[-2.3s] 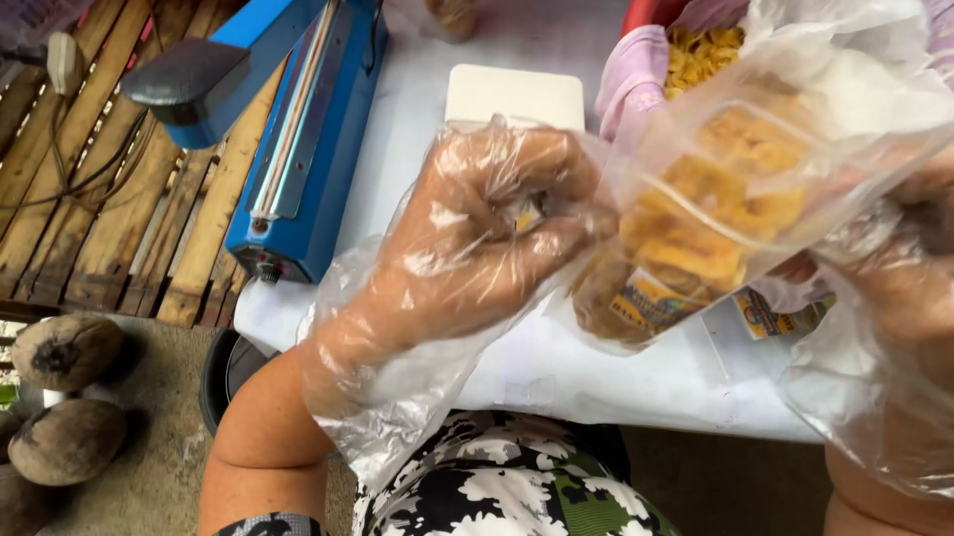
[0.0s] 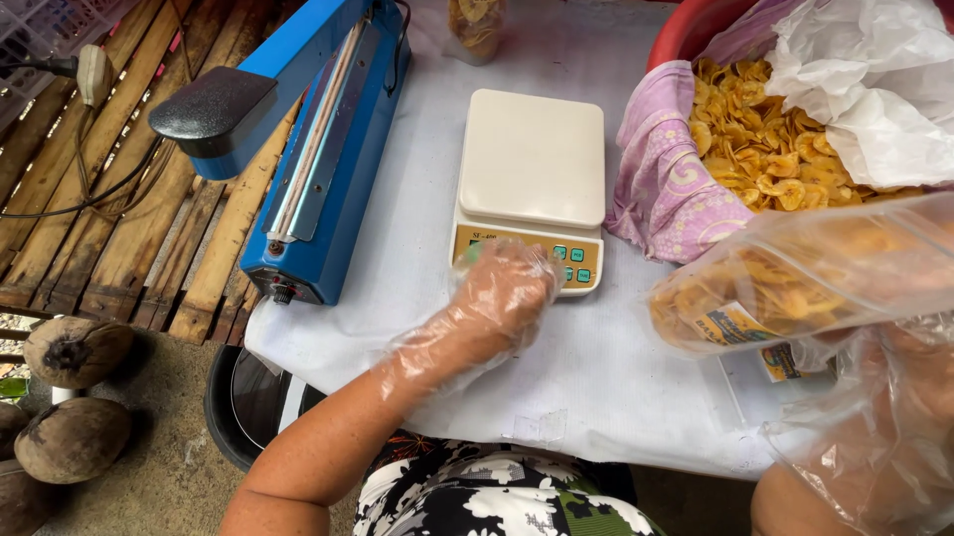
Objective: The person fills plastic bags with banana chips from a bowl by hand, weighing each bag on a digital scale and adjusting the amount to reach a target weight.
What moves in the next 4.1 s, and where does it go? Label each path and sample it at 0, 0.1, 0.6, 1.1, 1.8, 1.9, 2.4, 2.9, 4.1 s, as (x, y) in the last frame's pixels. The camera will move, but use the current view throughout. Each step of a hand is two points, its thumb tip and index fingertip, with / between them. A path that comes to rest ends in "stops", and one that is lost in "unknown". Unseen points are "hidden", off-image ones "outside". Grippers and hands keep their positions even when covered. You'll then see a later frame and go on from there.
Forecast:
clear labeled zip bag of banana chips: (783, 283) (773, 276) (614, 135) (585, 83) (565, 82) (562, 87) (552, 105) (551, 97) (551, 97)
left hand: (531, 287)/(539, 276) (543, 277)/(547, 256) (566, 133)/(554, 114) (535, 54)/(517, 54) (517, 54)/(508, 58) (514, 60)/(505, 63) (511, 87)/(504, 87) (493, 92)/(487, 76) (505, 85)/(492, 46)
right hand: (877, 286)/(843, 275) (846, 247)/(817, 240) (731, 111)/(715, 132) (742, 19)/(723, 48) (663, 20)/(663, 37) (656, 26)/(656, 40) (691, 61)/(671, 48) (815, 109)/(811, 95) (720, 127)/(713, 97)

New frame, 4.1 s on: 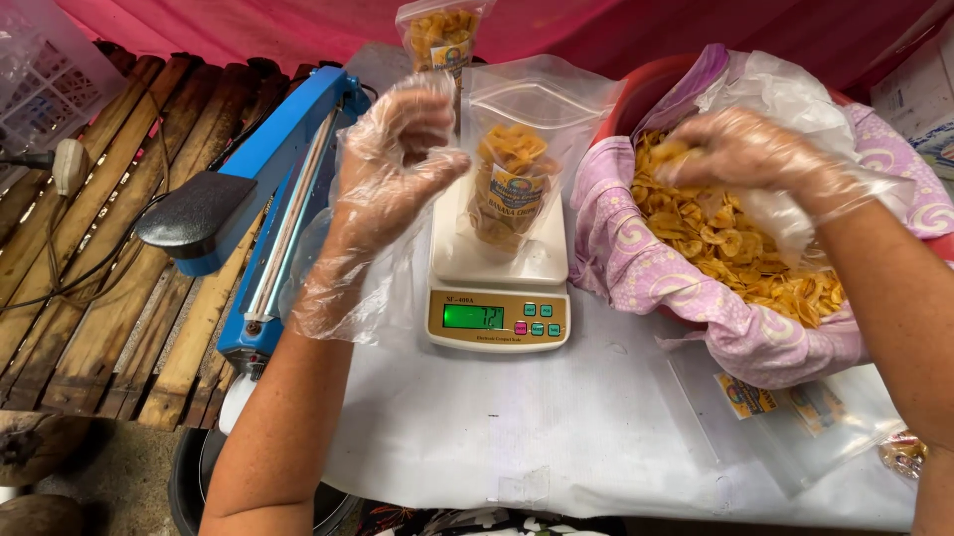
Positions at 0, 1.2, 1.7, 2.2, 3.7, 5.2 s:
handful of banana chips: hidden (714, 82) (578, 43) (519, 81) hidden hidden
left hand: (466, 168)/(451, 132) (533, 222)/(428, 102) (543, 227)/(439, 100) (539, 227)/(449, 97) (495, 204)/(452, 107) (455, 210)/(451, 170)
right hand: (669, 184)/(660, 156) (699, 93)/(676, 65) (627, 25)/(589, 5) (698, 69)/(650, 32) (723, 197)/(712, 160) (727, 215)/(711, 193)

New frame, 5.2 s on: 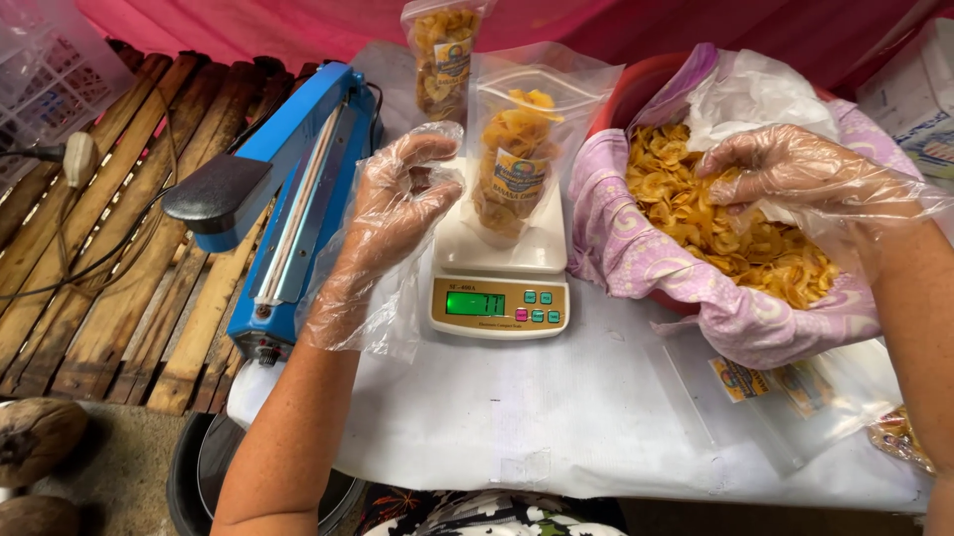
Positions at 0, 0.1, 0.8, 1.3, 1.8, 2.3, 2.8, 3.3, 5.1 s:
handful of banana chips: hidden hidden (563, 25) (555, 71) (551, 77) (551, 77) (551, 77) (551, 77) hidden
left hand: (458, 188)/(455, 151) (456, 187)/(453, 152) (466, 187)/(459, 148) (463, 185)/(457, 147) (453, 181)/(448, 145) (418, 160)/(411, 166) (430, 172)/(423, 176) (436, 180)/(429, 181) (466, 139)/(459, 134)
right hand: (716, 200)/(701, 180) (725, 186)/(708, 164) (568, 47)/(551, 27) (557, 43)/(542, 30) (688, 38)/(675, 28) (654, 262)/(638, 241) (650, 293)/(640, 276) (677, 284)/(668, 274) (611, 40)/(609, 17)

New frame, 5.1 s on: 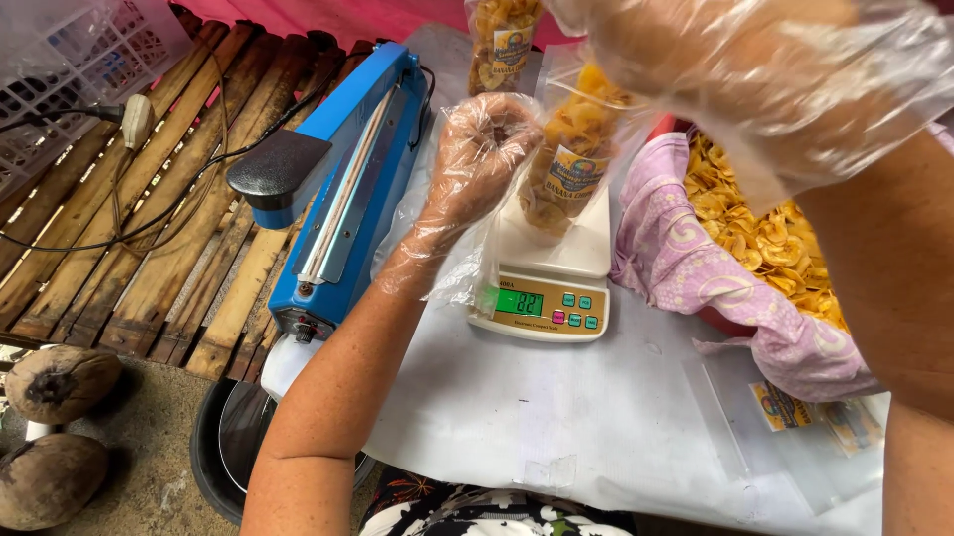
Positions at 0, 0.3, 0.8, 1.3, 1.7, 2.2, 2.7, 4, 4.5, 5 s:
clear labeled zip bag of banana chips: (574, 152) (581, 156) (596, 150) stops
small bunch of banana chips: hidden hidden hidden hidden hidden (719, 0) (635, 28) (633, 76) hidden hidden
left hand: (537, 136)/(529, 130) (540, 141)/(535, 137) (540, 149)/(538, 135) (529, 151)/(527, 137) (526, 158)/(526, 140) (532, 155)/(531, 134) (535, 150)/(530, 130) (532, 144)/(531, 124) (523, 126)/(516, 130) (521, 137)/(517, 121)
right hand: (738, 48)/(738, 22) (673, 105)/(680, 86) (791, 149)/(783, 139) (715, 182)/(720, 171) (741, 171)/(742, 145) (785, 91)/(770, 84) (715, 35)/(708, 32) unknown

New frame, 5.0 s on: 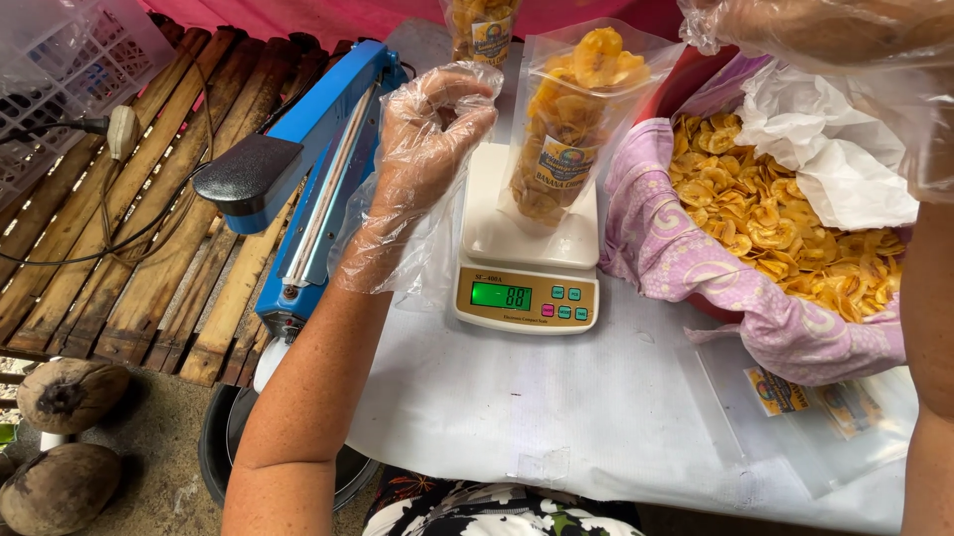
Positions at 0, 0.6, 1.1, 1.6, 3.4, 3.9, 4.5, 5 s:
clear labeled zip bag of banana chips: (568, 131) (568, 131) (568, 131) (568, 131) (568, 131) (568, 131) (568, 131) (616, 197)
pinch of banana chips: hidden hidden (720, 107) hidden (636, 16) (636, 16) (636, 16) hidden
left hand: (489, 116)/(484, 100) (479, 143)/(477, 128) (474, 144)/(475, 133) (483, 138)/(484, 129) (458, 110)/(452, 117) (464, 121)/(459, 122) (512, 130)/(510, 89) (546, 191)/(533, 200)
right hand: (841, 36)/(838, 34) (713, 171)/(720, 155) (740, 94)/(739, 104) unknown

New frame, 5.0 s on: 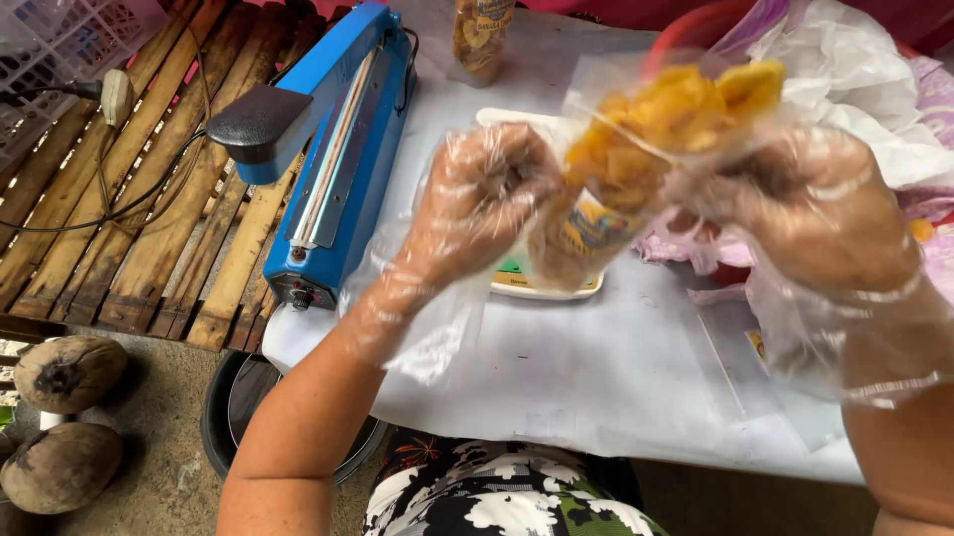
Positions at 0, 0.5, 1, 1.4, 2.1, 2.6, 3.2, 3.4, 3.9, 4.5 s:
clear labeled zip bag of banana chips: (626, 176) (609, 319) (604, 323) (604, 314) (594, 317) (601, 322) (594, 320) (598, 323) (613, 300) (620, 299)
single banana chip: hidden hidden hidden hidden hidden hidden (655, 267) (680, 242) (861, 376) outside
left hand: (553, 172)/(539, 181) (563, 321)/(555, 300) (556, 320)/(547, 307) (562, 320)/(551, 318) (564, 323)/(539, 333) (555, 327)/(545, 320) (542, 328)/(540, 318) (547, 329)/(540, 321) (552, 325)/(528, 319) (547, 333)/(542, 302)
right hand: (696, 198)/(686, 174) (656, 329)/(647, 307) (647, 341)/(640, 324) (638, 335)/(639, 321) (650, 332)/(650, 315) (696, 279)/(671, 249) (672, 271)/(659, 262) (695, 229)/(677, 234) (884, 391)/(874, 372) outside

